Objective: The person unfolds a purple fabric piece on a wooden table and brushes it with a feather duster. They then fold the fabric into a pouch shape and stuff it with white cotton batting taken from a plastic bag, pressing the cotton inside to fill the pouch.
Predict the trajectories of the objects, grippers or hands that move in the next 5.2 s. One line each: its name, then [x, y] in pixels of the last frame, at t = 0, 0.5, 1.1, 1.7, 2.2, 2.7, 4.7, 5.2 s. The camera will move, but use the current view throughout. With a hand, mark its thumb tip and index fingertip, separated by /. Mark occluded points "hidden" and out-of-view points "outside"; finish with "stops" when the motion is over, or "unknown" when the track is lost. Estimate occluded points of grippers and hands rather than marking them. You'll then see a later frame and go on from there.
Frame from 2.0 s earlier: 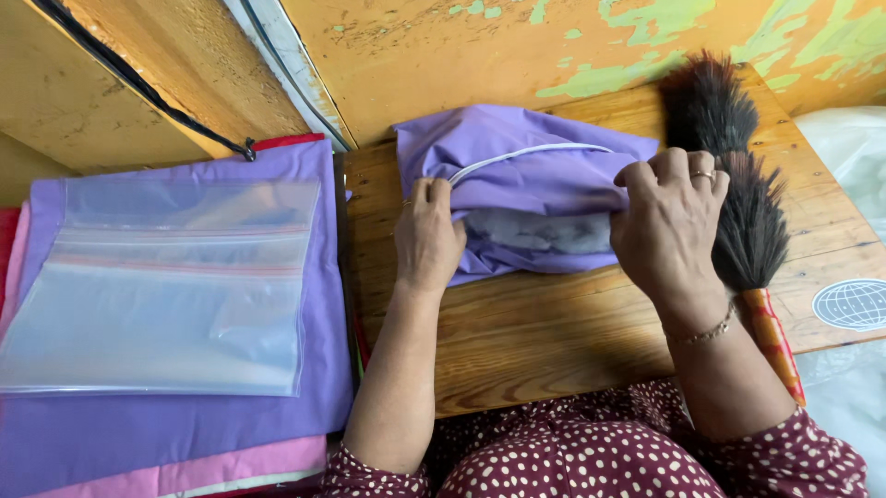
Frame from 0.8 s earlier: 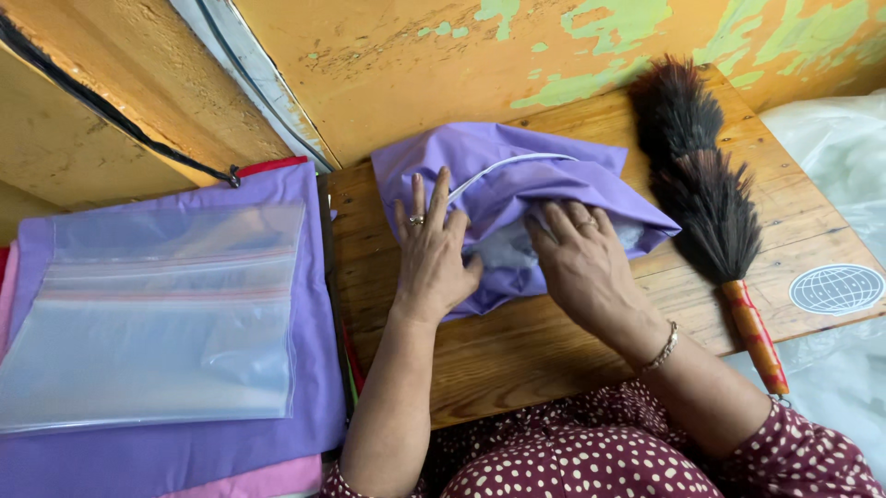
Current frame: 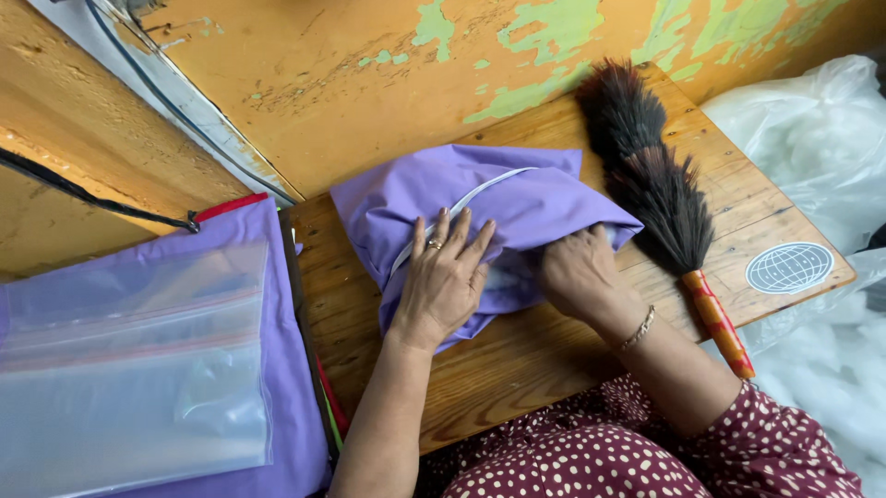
left hand: [486, 266]/[494, 228] [507, 272]/[508, 233] [679, 318]/[680, 302] [860, 405]/[854, 414] [827, 400]/[827, 385] [857, 449]/outside outside outside
right hand: [521, 263]/[534, 261] [540, 302]/[530, 274] [849, 368]/[836, 342] [789, 386]/[808, 346] [792, 402]/[798, 390] [885, 434]/outside outside/[884, 388] outside

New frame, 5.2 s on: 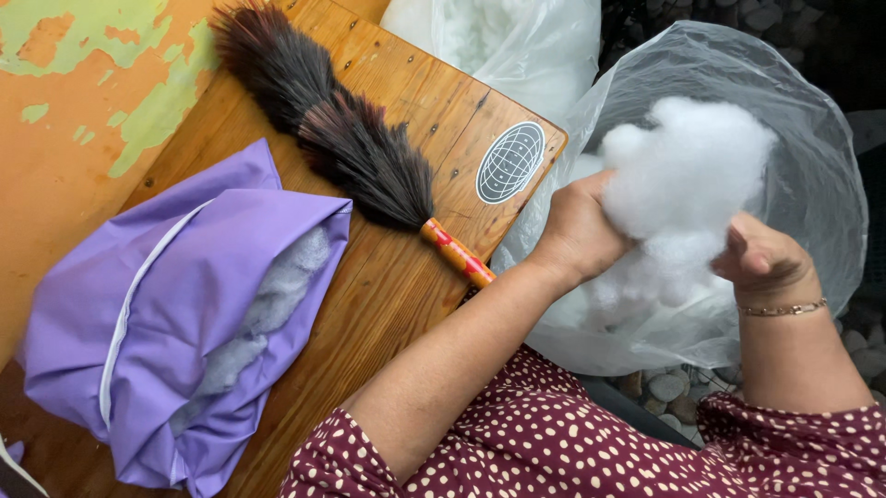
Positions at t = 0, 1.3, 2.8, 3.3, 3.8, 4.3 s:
clump of white cotton stuffing: [681, 194] [677, 184] [717, 159] [710, 172] [695, 172] [659, 182]
left hand: [648, 224]/[637, 214] [639, 226]/[628, 188] [654, 203]/[641, 187] [647, 199]/[632, 185] [628, 198]/[625, 183] [631, 247]/[604, 186]
right hand: [741, 267]/[665, 207] [784, 204]/[763, 201] [826, 280]/[799, 257] outside/[843, 170] [857, 188]/[691, 115] [673, 219]/[670, 165]

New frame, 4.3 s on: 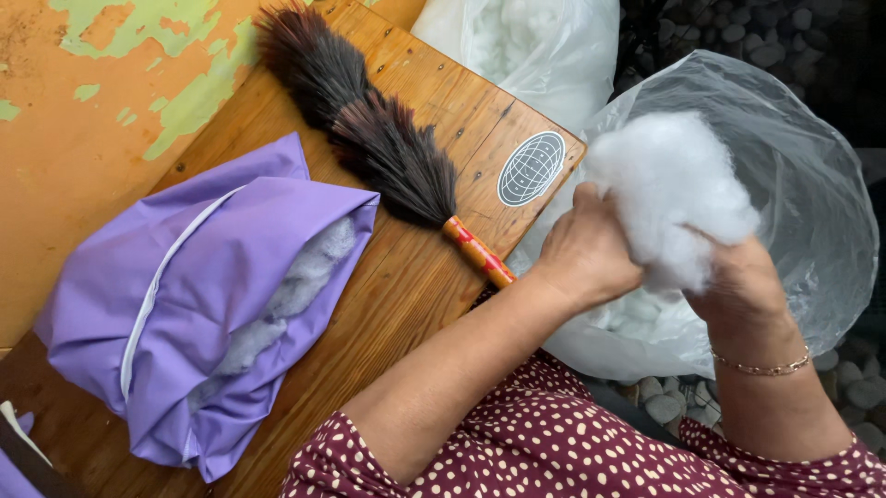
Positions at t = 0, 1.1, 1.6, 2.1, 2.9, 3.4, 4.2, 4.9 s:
purple zippered fabric pouch: [205, 304] [205, 304] [205, 304] [205, 304] [168, 284] [202, 263] [142, 293] [144, 288]
clump of white cotton stuffing: [671, 196] [465, 246] [383, 301] [271, 332] [293, 296] [267, 296] [249, 293] [250, 290]
left hand: [643, 255]/[619, 197] [379, 279]/[385, 243] [331, 337]/[322, 294] [230, 366]/[226, 327] [235, 360]/[202, 338] [240, 389]/[225, 355] [175, 339]/[173, 342] [326, 298]/[293, 259]
right hand: [683, 232]/[681, 181] [537, 232]/[516, 217] [435, 269]/[427, 283] [312, 306]/[284, 315] [326, 226]/[303, 212] [314, 229]/[297, 198] [300, 213]/[287, 189] [267, 262]/[247, 199]

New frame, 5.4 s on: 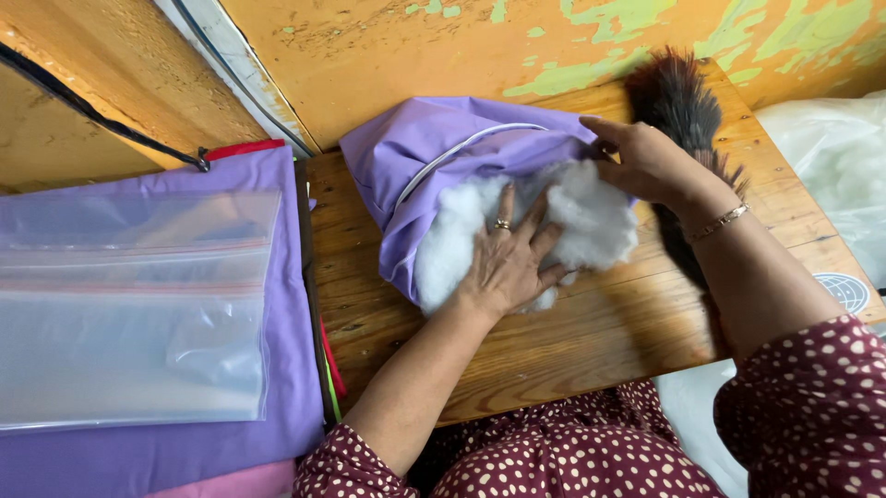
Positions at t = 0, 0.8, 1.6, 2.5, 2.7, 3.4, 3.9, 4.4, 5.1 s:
purple zippered fabric pouch: [478, 173] [492, 171] [487, 165] [481, 166] [481, 169] [479, 173] [455, 182] stops
clump of white cotton stuffing: [533, 225] [540, 209] [516, 218] [518, 240] [520, 218] [578, 206] [540, 215] [539, 229] [542, 215]
left hand: [570, 272]/[564, 222] [569, 244]/[541, 203] [481, 197]/[452, 171] [487, 206]/[480, 200] [476, 211]/[441, 189] [509, 232]/[498, 245] [504, 215]/[458, 167] [498, 219]/[497, 191] [485, 211]/[457, 186]
right hand: [596, 164]/[580, 127] [596, 229]/[602, 203] [534, 210]/[524, 195] [546, 193]/[563, 175] [502, 279]/[527, 198] [491, 253]/[498, 255] [498, 264]/[489, 251] [500, 232]/[509, 225] [509, 280]/[507, 266]

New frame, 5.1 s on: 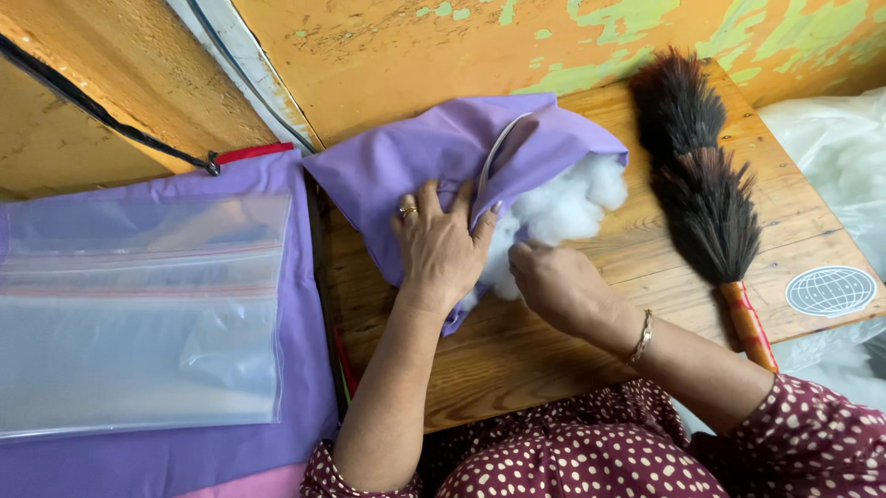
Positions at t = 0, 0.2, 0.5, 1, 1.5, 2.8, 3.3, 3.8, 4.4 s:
purple zippered fabric pouch: [464, 183] [461, 186] [459, 187] [460, 184] [465, 186] [467, 179] [473, 180] [450, 199] [462, 201]
clump of white cotton stuffing: [554, 214] [558, 207] [559, 211] [556, 212] hidden [578, 209] [564, 209] [525, 242] hidden
left hand: [498, 211]/[468, 187] [495, 205]/[486, 194] [508, 213]/[493, 201] [529, 238]/[506, 204] [524, 262]/[516, 245] [533, 227]/[531, 186] [528, 245]/[490, 182] [533, 255]/[489, 169] [493, 226]/[491, 210]
right hand: [520, 280]/[517, 266] [494, 258]/[487, 246] [478, 271]/[469, 271] [565, 244]/[587, 199] [551, 219]/[553, 190] [450, 262]/[454, 256] [551, 250]/[556, 239] [551, 242]/[565, 219] [561, 273]/[569, 261]

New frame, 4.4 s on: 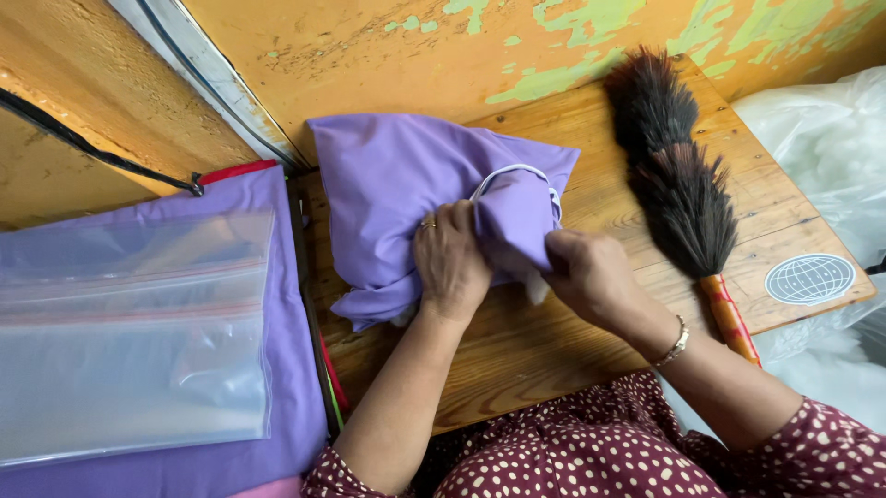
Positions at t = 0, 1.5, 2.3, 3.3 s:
purple zippered fabric pouch: [440, 210] [458, 204] [455, 206] [452, 223]
left hand: [473, 233]/[468, 217] [472, 275]/[476, 229] [458, 256]/[439, 226] [506, 255]/[465, 196]
right hand: [543, 275]/[550, 263] [541, 261]/[524, 164] [567, 271]/[579, 235] [541, 280]/[524, 220]

